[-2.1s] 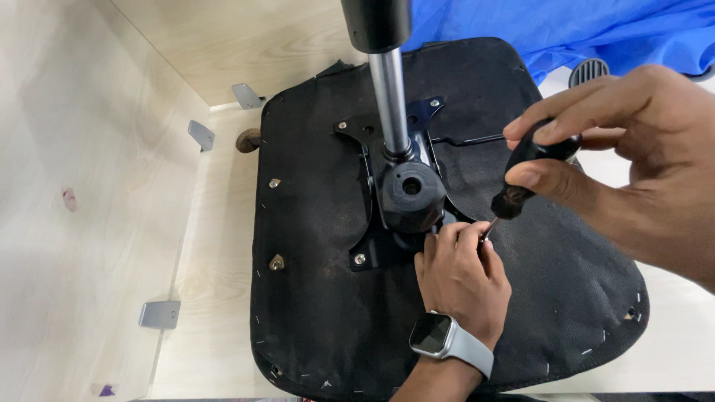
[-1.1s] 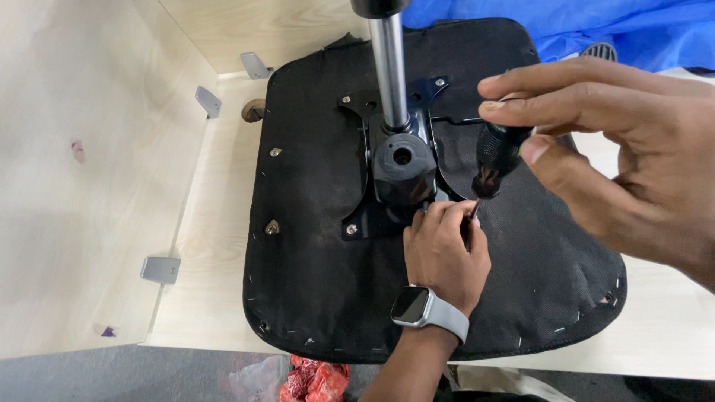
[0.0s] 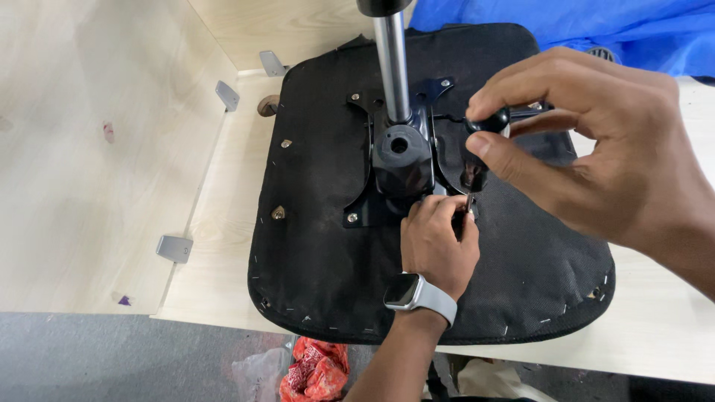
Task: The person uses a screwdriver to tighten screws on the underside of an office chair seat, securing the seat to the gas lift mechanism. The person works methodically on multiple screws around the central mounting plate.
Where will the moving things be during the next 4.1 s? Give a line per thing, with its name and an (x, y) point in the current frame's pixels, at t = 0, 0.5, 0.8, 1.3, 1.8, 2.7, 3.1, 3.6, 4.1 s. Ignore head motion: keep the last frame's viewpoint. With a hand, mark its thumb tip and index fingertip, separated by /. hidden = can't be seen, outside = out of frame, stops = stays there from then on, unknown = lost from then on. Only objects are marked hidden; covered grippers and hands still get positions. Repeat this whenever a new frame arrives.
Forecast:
black-handled screwdriver: (478, 159) (485, 147) (488, 149) stops
right hand: (482, 137)/(485, 107) (503, 121)/(506, 102) (496, 122)/(492, 98) (496, 125)/(494, 98) (499, 123)/(495, 99) (484, 142)/(503, 110) (508, 130)/(521, 104) (524, 129)/(513, 105) (517, 134)/(513, 105)

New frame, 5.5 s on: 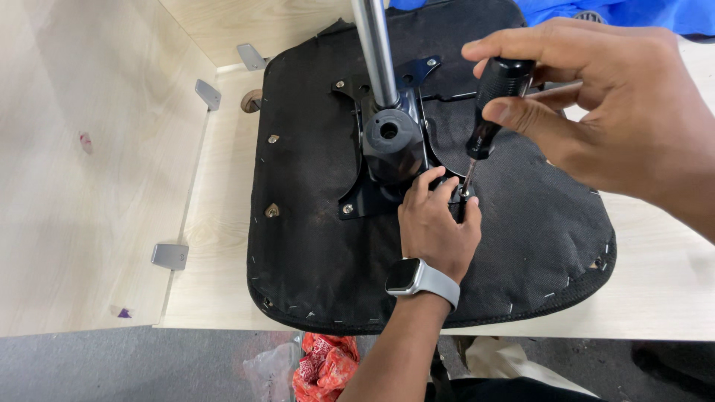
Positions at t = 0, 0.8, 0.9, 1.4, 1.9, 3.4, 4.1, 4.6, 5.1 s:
black-handled screwdriver: (495, 106) (493, 100) (493, 99) (482, 107) (494, 102) (488, 95) (487, 99) (489, 88) (494, 84)
right hand: (491, 113)/(471, 61) (460, 120)/(484, 59) (462, 122)/(484, 59) (493, 78)/(484, 44) (477, 84)/(514, 47) (459, 111)/(483, 48) (481, 115)/(464, 57) (467, 111)/(476, 36) (480, 117)/(488, 38)

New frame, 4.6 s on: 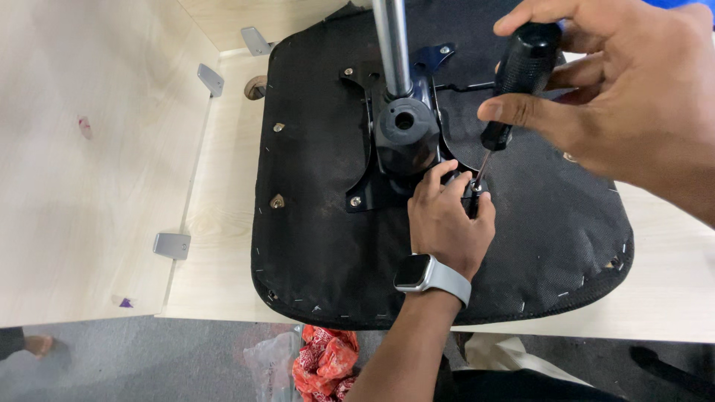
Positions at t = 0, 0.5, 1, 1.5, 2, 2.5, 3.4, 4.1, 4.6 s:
black-handled screwdriver: (517, 84) (520, 79) (511, 91) (519, 83) (522, 78) (535, 73) (508, 86) (524, 78) (521, 88)
right hand: (491, 108)/(505, 28) (504, 114)/(516, 31) (518, 107)/(491, 36) (513, 102)/(504, 36) (500, 104)/(514, 38) (509, 96)/(538, 35) (501, 117)/(499, 60) (488, 97)/(523, 57) (485, 96)/(525, 23)

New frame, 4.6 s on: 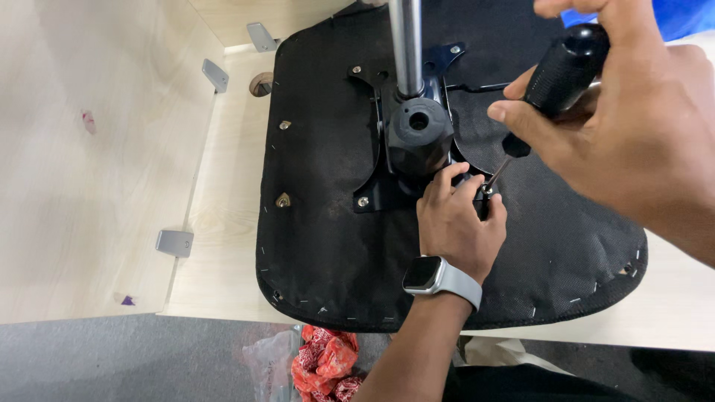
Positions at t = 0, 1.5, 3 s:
black-handled screwdriver: (550, 89) (542, 85) (539, 78)
right hand: (511, 97)/(558, 21) (514, 112)/(533, 43) (518, 100)/(516, 49)

